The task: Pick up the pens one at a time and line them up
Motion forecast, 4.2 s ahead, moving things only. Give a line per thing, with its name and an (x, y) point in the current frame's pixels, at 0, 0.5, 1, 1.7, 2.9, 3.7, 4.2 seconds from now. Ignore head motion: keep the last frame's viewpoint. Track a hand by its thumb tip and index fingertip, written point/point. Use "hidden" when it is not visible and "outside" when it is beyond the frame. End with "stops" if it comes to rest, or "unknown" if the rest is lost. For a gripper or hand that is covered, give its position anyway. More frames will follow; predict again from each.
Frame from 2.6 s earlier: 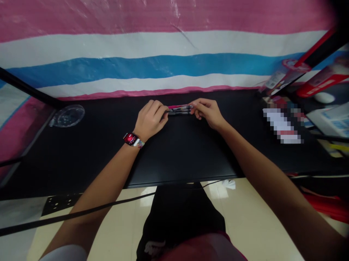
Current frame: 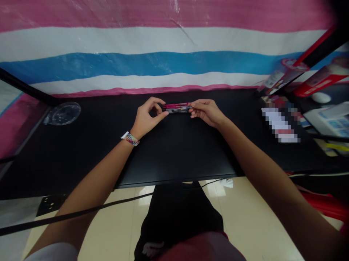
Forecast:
black gel pen: (178, 109) (175, 107) (176, 103) (185, 100) (176, 106) (178, 107) (180, 104)
left hand: (170, 113)/(166, 105) (166, 108)/(161, 104) (159, 102)/(158, 102) (157, 103)/(158, 100) (164, 107)/(165, 102) (169, 110)/(168, 109) (168, 109)/(168, 106)
right hand: (189, 104)/(190, 106) (189, 104)/(189, 105) (192, 103)/(194, 101) (198, 99)/(200, 97) (188, 106)/(189, 103) (191, 105)/(190, 102) (196, 101)/(189, 98)

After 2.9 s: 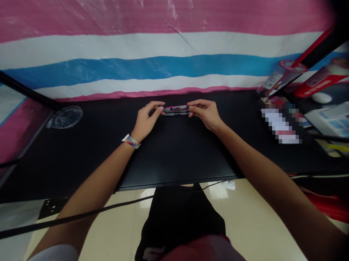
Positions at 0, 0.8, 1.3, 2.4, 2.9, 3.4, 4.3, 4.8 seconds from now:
black gel pen: (177, 115) (177, 115) (177, 115) (177, 115) (177, 115) (177, 115) (177, 115) (174, 122)
black gel pen: (177, 112) (177, 112) (177, 112) (177, 112) (177, 112) (177, 112) (177, 112) (174, 119)
pink gel pen: (177, 107) (177, 107) (177, 107) (177, 107) (177, 107) (177, 107) (177, 107) (175, 114)
pink gel pen: (177, 109) (177, 109) (177, 109) (177, 109) (177, 109) (177, 109) (177, 109) (175, 117)
left hand: (163, 109)/(165, 104) (168, 112)/(167, 111) (167, 111)/(167, 109) (168, 111)/(168, 109) (165, 108)/(166, 105) (162, 106)/(165, 103) (162, 96)/(163, 94) (164, 106)/(170, 103)
right hand: (187, 108)/(188, 105) (190, 107)/(190, 104) (195, 103)/(188, 101) (194, 100)/(188, 102) (188, 104)/(188, 102) (190, 104)/(188, 103) (194, 97)/(189, 92) (185, 107)/(178, 102)

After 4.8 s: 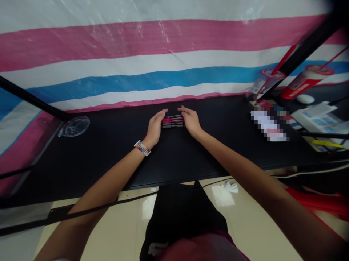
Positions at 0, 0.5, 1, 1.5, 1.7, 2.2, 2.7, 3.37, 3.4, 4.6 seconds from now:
black gel pen: (173, 117) (171, 124) stops
black gel pen: (173, 126) (172, 135) (173, 137) (172, 116) (172, 106) (171, 111) (172, 111) (170, 109) stops
black gel pen: (173, 124) (172, 133) stops
pink gel pen: (173, 120) (172, 127) stops
pink gel pen: (173, 122) (172, 130) stops
left hand: (163, 113)/(169, 110) (160, 121)/(164, 114) (160, 125)/(161, 120) (169, 118)/(171, 117) (164, 110)/(166, 107) (166, 114)/(166, 111) (162, 108)/(162, 119) (161, 108)/(160, 113) (160, 107)/(160, 113) (158, 110)/(158, 109)
right hand: (182, 113)/(176, 109) (179, 132)/(176, 131) (179, 140)/(174, 144) (180, 116)/(174, 113) (180, 104)/(178, 105) (181, 108)/(181, 107) (180, 110)/(179, 107) (181, 109)/(182, 106) (181, 109)/(182, 106) (184, 106)/(185, 104)

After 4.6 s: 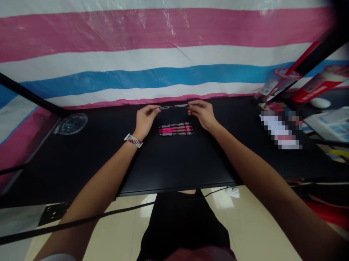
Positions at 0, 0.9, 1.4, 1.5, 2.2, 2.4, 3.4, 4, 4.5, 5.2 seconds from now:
left hand: (159, 109)/(160, 108) (164, 112)/(161, 103) (164, 112)/(163, 112) (164, 112)/(164, 111) (162, 110)/(163, 108) (163, 111)/(163, 108) (163, 110)/(162, 110) (164, 111)/(163, 117) (170, 117)/(172, 112) (167, 114)/(168, 111)
right hand: (188, 106)/(189, 104) (186, 110)/(186, 106) (186, 109)/(186, 107) (187, 109)/(187, 107) (191, 104)/(183, 102) (190, 105)/(184, 102) (186, 103)/(183, 102) (184, 105)/(183, 105) (181, 106)/(180, 107) (187, 104)/(182, 104)

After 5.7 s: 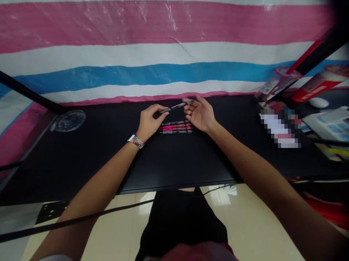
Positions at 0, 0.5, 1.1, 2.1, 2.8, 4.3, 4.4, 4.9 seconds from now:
black gel pen: (176, 107) (176, 109) (176, 117) (175, 121) stops
black gel pen: (177, 132) (177, 132) (177, 132) (175, 132) (174, 133) (176, 110) (175, 108) (177, 106)
left hand: (169, 113)/(169, 110) (169, 114)/(170, 112) (168, 118)/(168, 119) (163, 113)/(165, 115) (171, 122)/(176, 121) (166, 109)/(164, 116) (167, 110)/(164, 112) (158, 103)/(157, 113)
right hand: (191, 98)/(185, 102) (186, 102)/(185, 104) (183, 117)/(184, 118) (176, 128)/(177, 132) (175, 134)/(174, 136) (187, 106)/(188, 105) (188, 106)/(188, 104) (189, 104)/(190, 103)

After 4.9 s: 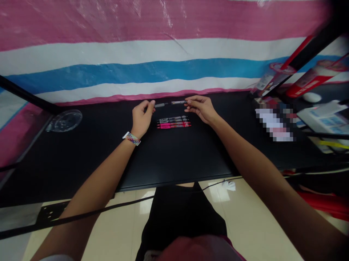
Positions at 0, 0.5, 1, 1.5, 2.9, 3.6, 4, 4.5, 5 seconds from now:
left hand: (155, 101)/(154, 111) (156, 102)/(154, 101) (164, 109)/(159, 101) (160, 106)/(160, 98) (163, 108)/(163, 105) (165, 108)/(162, 103) (165, 106)/(162, 102) (163, 106)/(161, 101) (164, 111)/(163, 107)
right hand: (186, 101)/(186, 101) (190, 100)/(191, 97) (185, 104)/(186, 102) (183, 106)/(184, 104) (190, 98)/(180, 100) (188, 98)/(183, 99) (189, 97)/(183, 97) (187, 96)/(182, 96) (183, 108)/(181, 106)

